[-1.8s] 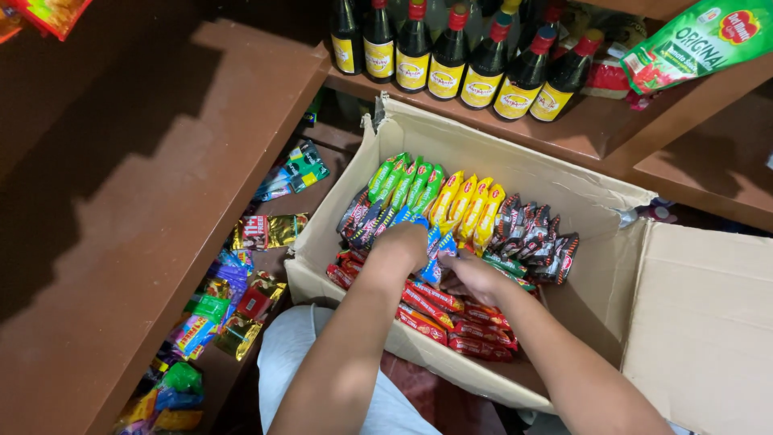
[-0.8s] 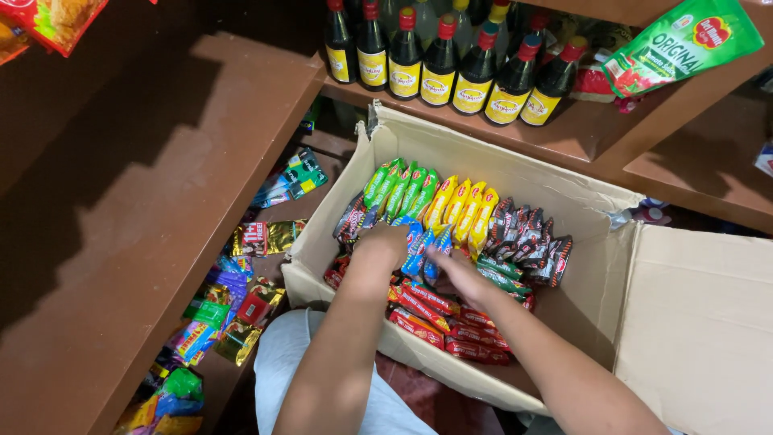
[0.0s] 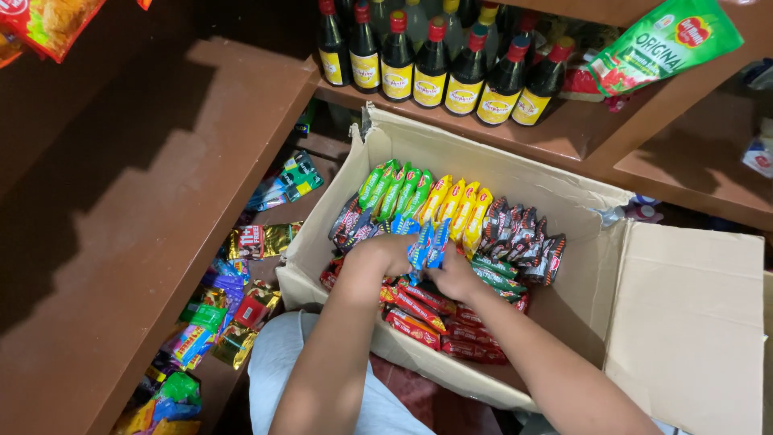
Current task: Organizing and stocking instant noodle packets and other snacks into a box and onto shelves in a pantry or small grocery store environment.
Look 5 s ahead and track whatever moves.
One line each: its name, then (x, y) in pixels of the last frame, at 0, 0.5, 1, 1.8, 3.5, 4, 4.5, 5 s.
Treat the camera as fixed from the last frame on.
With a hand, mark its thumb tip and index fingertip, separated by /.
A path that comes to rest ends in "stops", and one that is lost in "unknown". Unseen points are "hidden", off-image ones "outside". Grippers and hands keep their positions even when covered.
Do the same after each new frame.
left hand: (409, 269)/(421, 246) (410, 267)/(405, 237) (408, 259)/(403, 231) (406, 248)/(413, 229) (402, 202)/(383, 192) (363, 195)/(349, 187) outside outside
right hand: (426, 268)/(439, 241) (411, 286)/(431, 241) (424, 290)/(437, 253) (425, 294)/(433, 277) (424, 301)/(440, 307) unknown

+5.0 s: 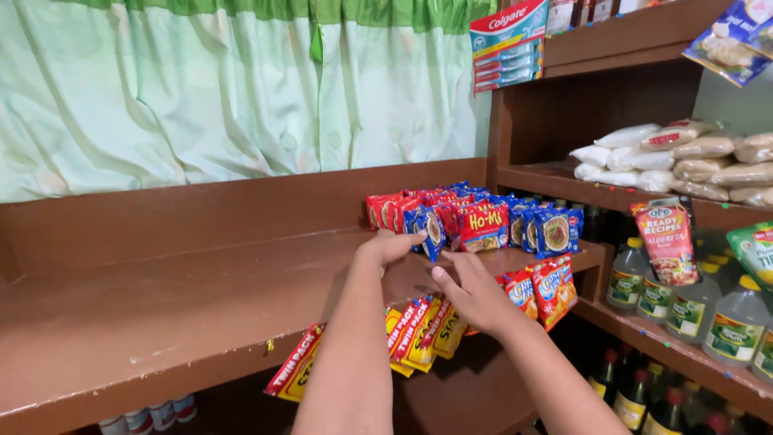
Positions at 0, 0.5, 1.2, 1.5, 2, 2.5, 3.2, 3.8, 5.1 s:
pair of dark blue noodle packets: (426, 232) (424, 231) (391, 206) (427, 170) outside outside outside outside outside
left hand: (425, 228)/(395, 227) (440, 246)/(397, 236) (407, 201)/(372, 208) (439, 172)/(412, 163) outside outside outside outside outside
right hand: (440, 274)/(447, 253) (420, 270)/(434, 284) (422, 269)/(441, 287) (553, 261)/(516, 265) outside outside outside outside outside

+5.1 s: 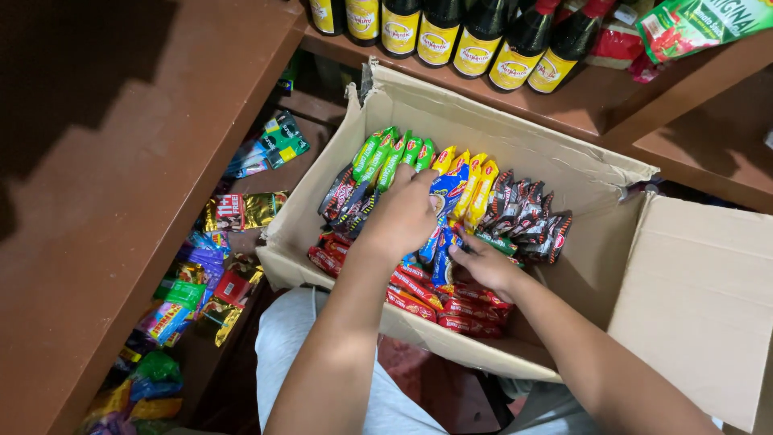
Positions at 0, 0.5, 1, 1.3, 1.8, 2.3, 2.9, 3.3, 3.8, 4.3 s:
pair of dark blue noodle packets: (447, 215) (453, 213) (450, 214) (451, 220) (469, 209) (481, 252) (455, 241) (454, 236) (459, 243) (460, 247)
left hand: (433, 199)/(434, 173) (435, 199)/(436, 176) (436, 202)/(438, 177) (438, 209)/(439, 186) (468, 227)/(462, 202) (444, 270)/(454, 258) (433, 279)/(437, 266) (432, 281)/(436, 270) (436, 278)/(443, 268) (438, 271)/(446, 255)
right hand: (449, 251)/(459, 232) (464, 233)/(468, 230) (456, 256)/(451, 236) (456, 265)/(449, 243) (483, 213)/(472, 221) (489, 231)/(501, 241) (458, 242)/(474, 240) (457, 257)/(471, 235) (461, 268)/(476, 236) (466, 266)/(474, 238)

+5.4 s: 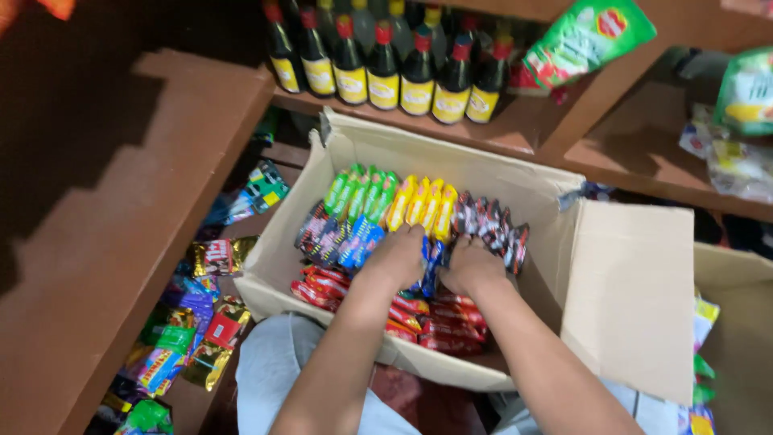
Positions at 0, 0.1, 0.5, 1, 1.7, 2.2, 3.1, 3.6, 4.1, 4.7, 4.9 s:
dark blue beef noodle packet: hidden hidden hidden outside outside outside (438, 204) (439, 196) (425, 174) (425, 173) (434, 195)
left hand: (411, 258)/(417, 238) (420, 252)/(414, 230) (415, 211)/(394, 188) outside outside outside (406, 191)/(415, 188) (395, 180)/(396, 187) (376, 165)/(373, 171) (416, 179)/(426, 180) (426, 187)/(429, 177)
right hand: (438, 272)/(472, 236) (436, 276)/(466, 242) (430, 258)/(459, 224) (382, 183)/(383, 151) (207, 82)/(202, 42) (257, 75)/(261, 35) (462, 197)/(462, 188) (481, 189)/(473, 192) (474, 155)/(474, 172) (441, 196)/(432, 207) (474, 179)/(472, 181)

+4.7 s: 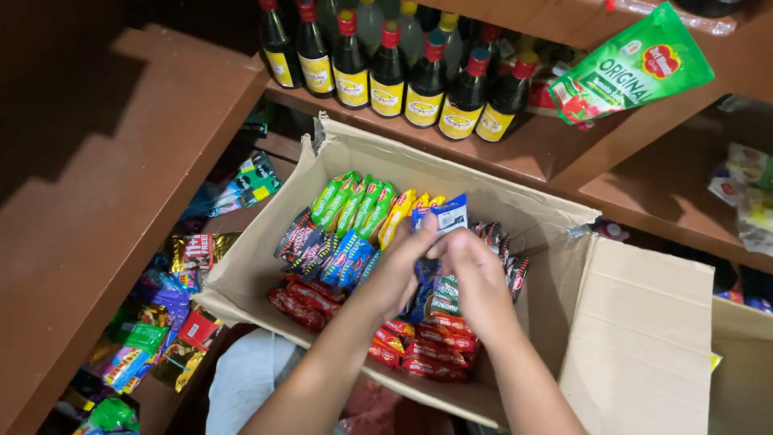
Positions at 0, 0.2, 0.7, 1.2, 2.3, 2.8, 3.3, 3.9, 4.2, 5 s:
dark blue beef noodle packet: (441, 217) (448, 242) (453, 243) (452, 239) (427, 239) (435, 242) (455, 243) (444, 238) (454, 244) (455, 286)
left hand: (429, 219)/(439, 216) (440, 230)/(442, 214) (418, 213)/(422, 229) (403, 205)/(414, 229) (400, 214)/(434, 212) (371, 210)/(443, 219) (442, 242)/(443, 227) (417, 230)/(424, 224) (426, 245)/(429, 235) (441, 323)/(448, 269)
right hand: (454, 239)/(442, 248) (493, 225)/(490, 225) (511, 213)/(480, 224) (516, 210)/(480, 222) (444, 243)/(444, 230) (440, 243)/(453, 229) (479, 230)/(477, 229) (483, 235)/(475, 242) (491, 232)/(482, 236) (450, 268)/(461, 270)

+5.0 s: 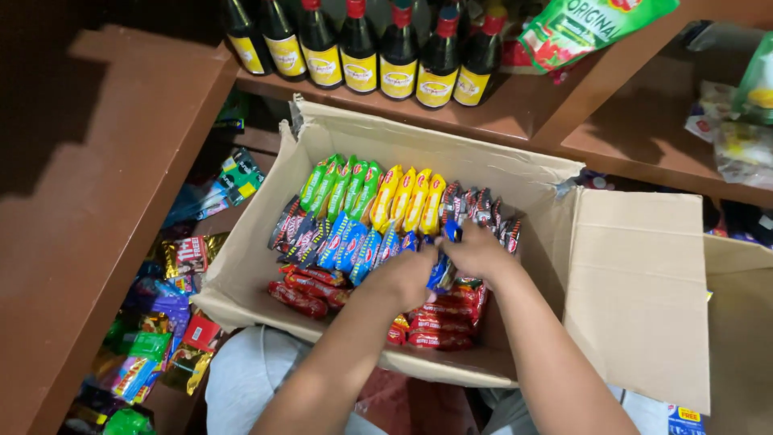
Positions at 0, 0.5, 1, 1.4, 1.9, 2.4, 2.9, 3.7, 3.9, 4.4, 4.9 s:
dark blue beef noodle packet: (443, 256) (430, 268) (432, 258) (431, 261) (436, 268) (430, 266) (431, 274) (425, 283) (425, 283) hidden hidden
left hand: (433, 295)/(434, 240) (396, 290)/(403, 271) (400, 295)/(404, 280) (403, 289)/(407, 273) (405, 293)/(407, 278) (403, 287)/(409, 275) (429, 259)/(416, 236) (426, 232)/(418, 228) (424, 218)/(409, 208) outside outside
right hand: (437, 240)/(450, 241) (432, 267)/(440, 262) (434, 260)/(430, 257) (432, 261)/(431, 264) (434, 258)/(455, 265) (433, 264)/(441, 247) (445, 257)/(456, 252) (444, 224)/(454, 239) (444, 229)/(454, 237) (357, 157)/(371, 167) outside

